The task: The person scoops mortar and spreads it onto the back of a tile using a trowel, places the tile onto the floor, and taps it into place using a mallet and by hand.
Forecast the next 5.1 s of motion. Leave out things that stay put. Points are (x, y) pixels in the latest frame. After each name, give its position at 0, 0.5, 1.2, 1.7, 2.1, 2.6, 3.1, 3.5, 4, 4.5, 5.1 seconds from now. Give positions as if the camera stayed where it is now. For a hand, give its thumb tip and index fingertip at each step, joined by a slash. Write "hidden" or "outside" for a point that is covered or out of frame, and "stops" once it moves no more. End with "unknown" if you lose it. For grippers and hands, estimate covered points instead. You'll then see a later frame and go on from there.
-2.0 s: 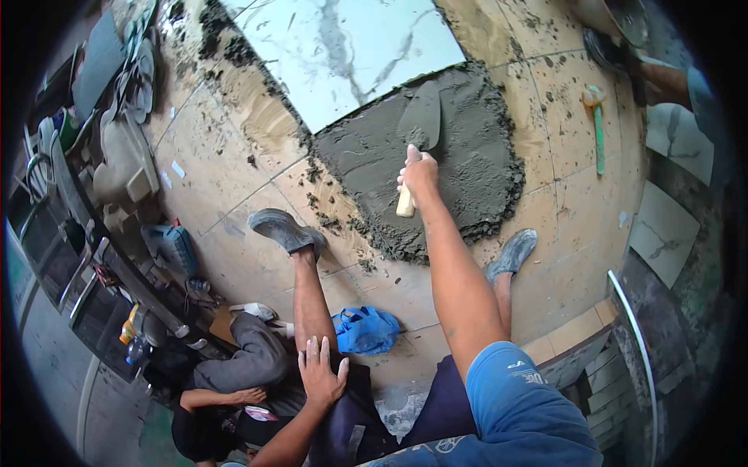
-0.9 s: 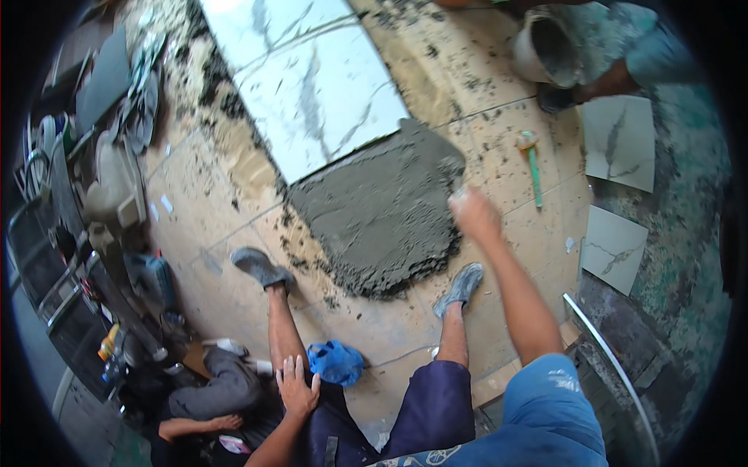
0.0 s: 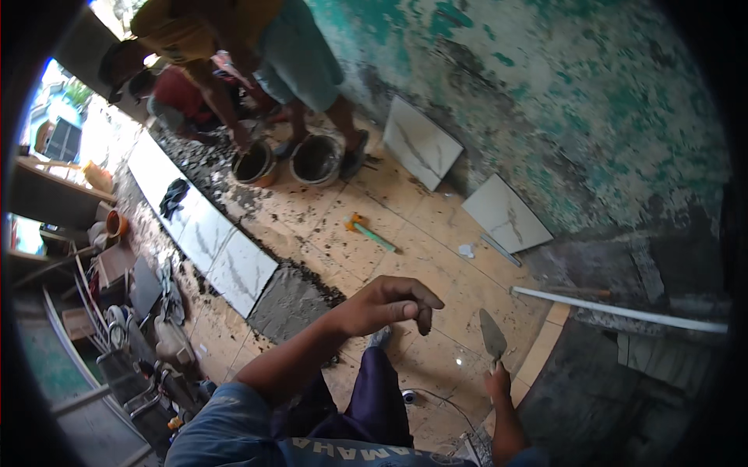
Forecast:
steel trowel with wooden handle: (494, 343) (473, 398) (537, 266) (481, 248) (362, 222) (390, 119) (420, 128) (430, 140) (432, 139) (449, 137) (355, 150)
white marble-pattern tile with brown ribbed back: (421, 142) (421, 142) (421, 142) (421, 142) (421, 142) (421, 142) (421, 142) (411, 142) (402, 145) (385, 155) (254, 203)
left hand: (408, 311)/(434, 303) (418, 309)/(417, 297) (364, 346)/(364, 340) (413, 408)/(407, 408) (364, 382)/(360, 380) (302, 291)/(291, 290) (366, 182)/(358, 186) (398, 162)/(394, 164) (413, 141)/(408, 150) (387, 156)/(387, 158) (251, 216)/(253, 220)
right hand: (486, 372)/(494, 364) (458, 421)/(461, 422) (544, 290)/(546, 281) (505, 264)/(507, 251) (393, 237)/(397, 227) (399, 163)/(404, 156) (428, 141)/(434, 136) (429, 149)/(435, 146) (426, 151)/(429, 148) (440, 157)/(443, 156) (360, 158)/(372, 155)

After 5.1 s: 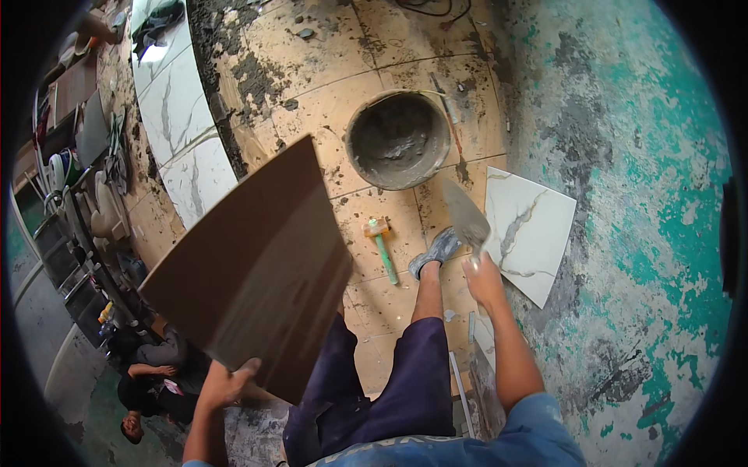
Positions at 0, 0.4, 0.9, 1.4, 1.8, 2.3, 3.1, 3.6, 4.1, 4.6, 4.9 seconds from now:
steel trowel with wooden handle: (470, 223) (437, 170) (388, 178) (417, 136) (410, 147) (413, 155) (396, 164) (420, 153) (396, 162) (392, 163) (423, 165)
white marble-pattern tile with brown ribbed back: (257, 274) (206, 273) (214, 278) (234, 265) (258, 258) (282, 250) (284, 258) (293, 255) (280, 249) (273, 243) (291, 229)
left hand: (256, 366)/(253, 343) (202, 345)/(200, 330) (202, 348)/(199, 337) (219, 337)/(211, 323) (233, 341)/(223, 318) (263, 336)/(247, 315) (277, 341)/(258, 323) (286, 347)/(266, 321) (276, 339)/(256, 316) (266, 330)/(249, 310) (277, 313)/(266, 287)
right hand: (465, 261)/(478, 258) (453, 190)/(457, 192) (391, 179)/(397, 192) (425, 161)/(434, 155) (426, 169)/(428, 168) (410, 179)/(416, 178) (398, 189)/(402, 192) (442, 180)/(446, 173) (395, 187)/(399, 181) (400, 198)/(403, 190) (441, 206)/(442, 196)

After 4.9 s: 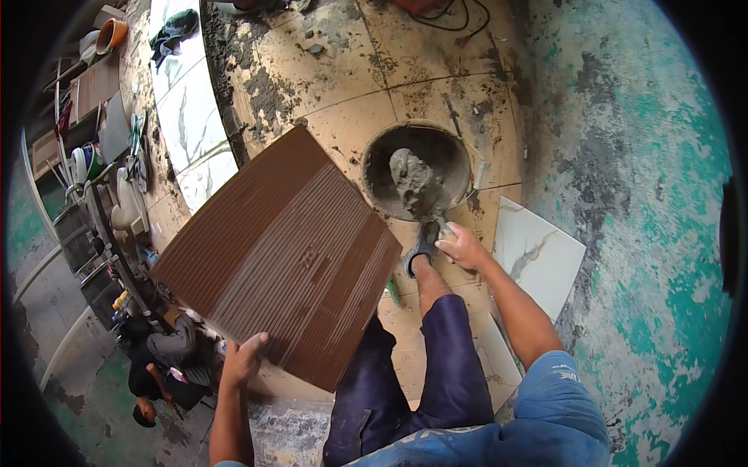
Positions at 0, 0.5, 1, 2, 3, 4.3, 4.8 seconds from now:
steel trowel with wooden handle: (424, 198) (488, 215) (417, 210) (425, 167) (461, 183) (437, 107) (416, 109)
white marble-pattern tile with brown ribbed back: (284, 259) (382, 195) (390, 179) (391, 179) hidden (393, 179) (392, 177)
left hand: (261, 339)/(256, 313) (337, 238)/(342, 225) (340, 206)/(345, 197) (341, 203)/(341, 192) unknown
right hand: (438, 244)/(442, 232) (479, 266)/(484, 264) (408, 252)/(423, 248) (442, 183)/(457, 185) (469, 210)/(479, 218) (455, 120)/(469, 118) (442, 112)/(451, 104)

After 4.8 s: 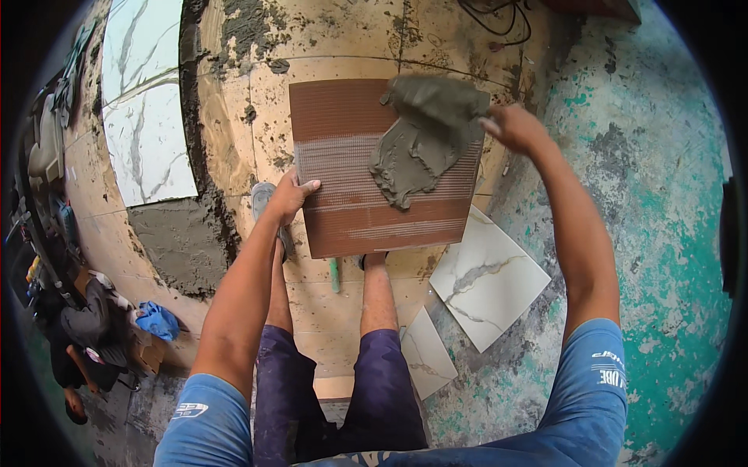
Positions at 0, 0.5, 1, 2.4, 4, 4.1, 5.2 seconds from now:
steel trowel with wooden handle: (448, 103) (468, 84) (358, 214) (431, 152) (420, 109) (412, 119) (286, 151)
left hand: (319, 181)/(318, 166) (323, 178)/(322, 162) (280, 151)/(319, 156) (270, 155)/(314, 159) (267, 154)/(319, 155) (266, 155)/(318, 155) (260, 159)/(300, 156)
right hand: (480, 122)/(485, 114) (478, 114)/(484, 132) (376, 241)/(387, 244) (426, 184)/(423, 201) (421, 131)/(424, 153) (414, 144)/(417, 165) (296, 187)/(305, 199)

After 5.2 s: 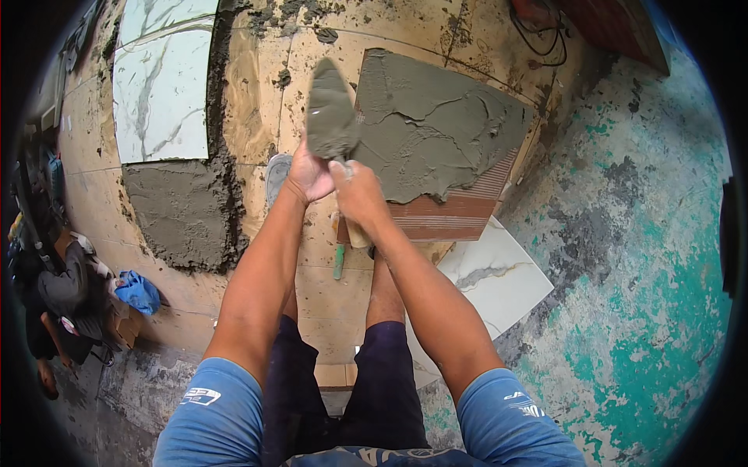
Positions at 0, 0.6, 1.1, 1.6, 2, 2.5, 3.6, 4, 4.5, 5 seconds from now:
steel trowel with wooden handle: (333, 123) (400, 178) (444, 176) (381, 229) (416, 194) (434, 239) (347, 225) (327, 278) (410, 227) (482, 251)
white marble-pattern tile with brown ribbed back: (430, 147) (427, 158) (428, 157) (426, 168) (427, 163) (413, 155) (401, 174) (411, 166) (409, 162) (407, 155)
left hand: (298, 126)/(347, 131) (309, 116)/(364, 138) (311, 122)/(358, 145) (315, 132)/(352, 150) (324, 138)/(354, 164) (327, 141)/(341, 151) (337, 141)/(345, 147) (336, 141)/(347, 149) (335, 140)/(344, 150) (327, 138)/(335, 146)
right hand: (340, 163)/(343, 177) (430, 201)/(442, 201) (451, 214)/(462, 216) (379, 257)/(382, 263) (410, 230)/(413, 237) (422, 261)/(415, 267) (333, 245)/(345, 243) (316, 298)/(325, 295) (400, 263)/(396, 272) (471, 268)/(460, 278)

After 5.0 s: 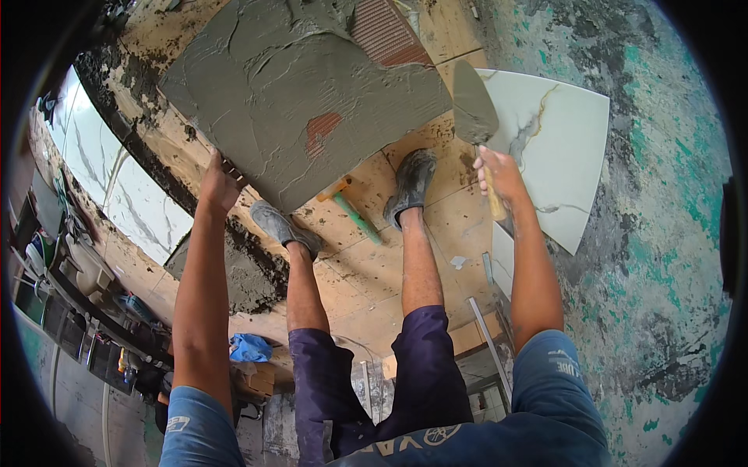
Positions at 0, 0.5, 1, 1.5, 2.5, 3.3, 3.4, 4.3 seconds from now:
steel trowel with wooden handle: (476, 114) (454, 37) (403, 14) outside (423, 62) (354, 120) (348, 156) (311, 125)
right hand: (478, 145)/(476, 167) (463, 67)/(474, 91) (428, 39)/(446, 62) outside/(399, 7) (428, 92)/(433, 118) (388, 141)/(403, 164) (380, 170)/(400, 179) (352, 118)/(380, 116)

